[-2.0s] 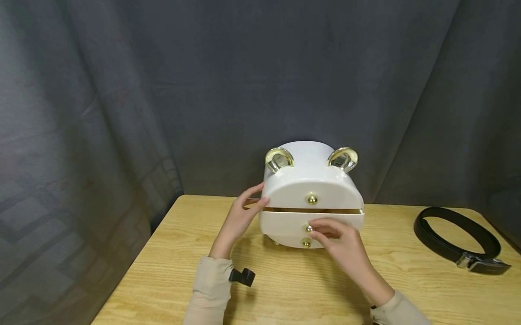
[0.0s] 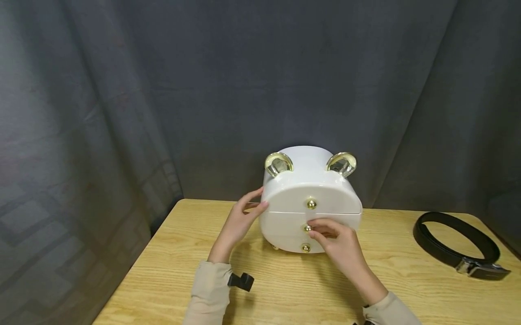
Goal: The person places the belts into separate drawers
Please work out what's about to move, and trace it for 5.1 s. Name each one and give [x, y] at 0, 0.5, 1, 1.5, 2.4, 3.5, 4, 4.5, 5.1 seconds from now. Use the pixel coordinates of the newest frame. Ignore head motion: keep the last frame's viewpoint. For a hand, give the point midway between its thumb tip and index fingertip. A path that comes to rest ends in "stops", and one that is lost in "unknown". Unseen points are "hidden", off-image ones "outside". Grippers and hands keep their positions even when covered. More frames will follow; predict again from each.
right hand: [312, 230] [311, 230] [312, 230] [312, 231] [319, 236] [309, 253] [308, 252] stops

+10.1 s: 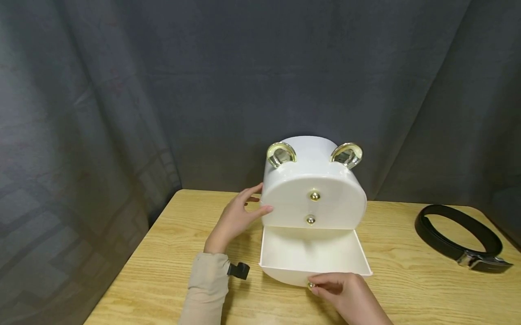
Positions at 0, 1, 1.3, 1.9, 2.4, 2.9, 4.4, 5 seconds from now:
right hand: [311, 292] [314, 297] [321, 298] [357, 290] [384, 275] [405, 265] [458, 247] [465, 239]

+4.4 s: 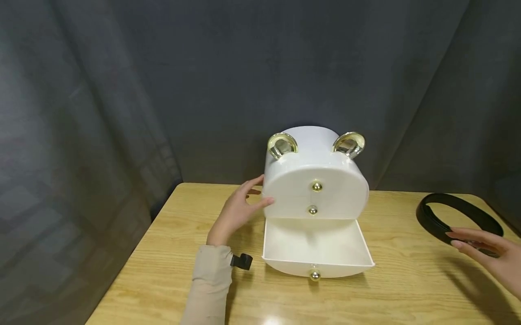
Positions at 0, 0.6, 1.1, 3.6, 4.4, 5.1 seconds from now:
coiled black leather belt: [461, 224] [461, 224] [461, 224] [460, 222] [461, 224] [445, 232]
right hand: [460, 236] [467, 228] [461, 224] [465, 242] [480, 231] unknown

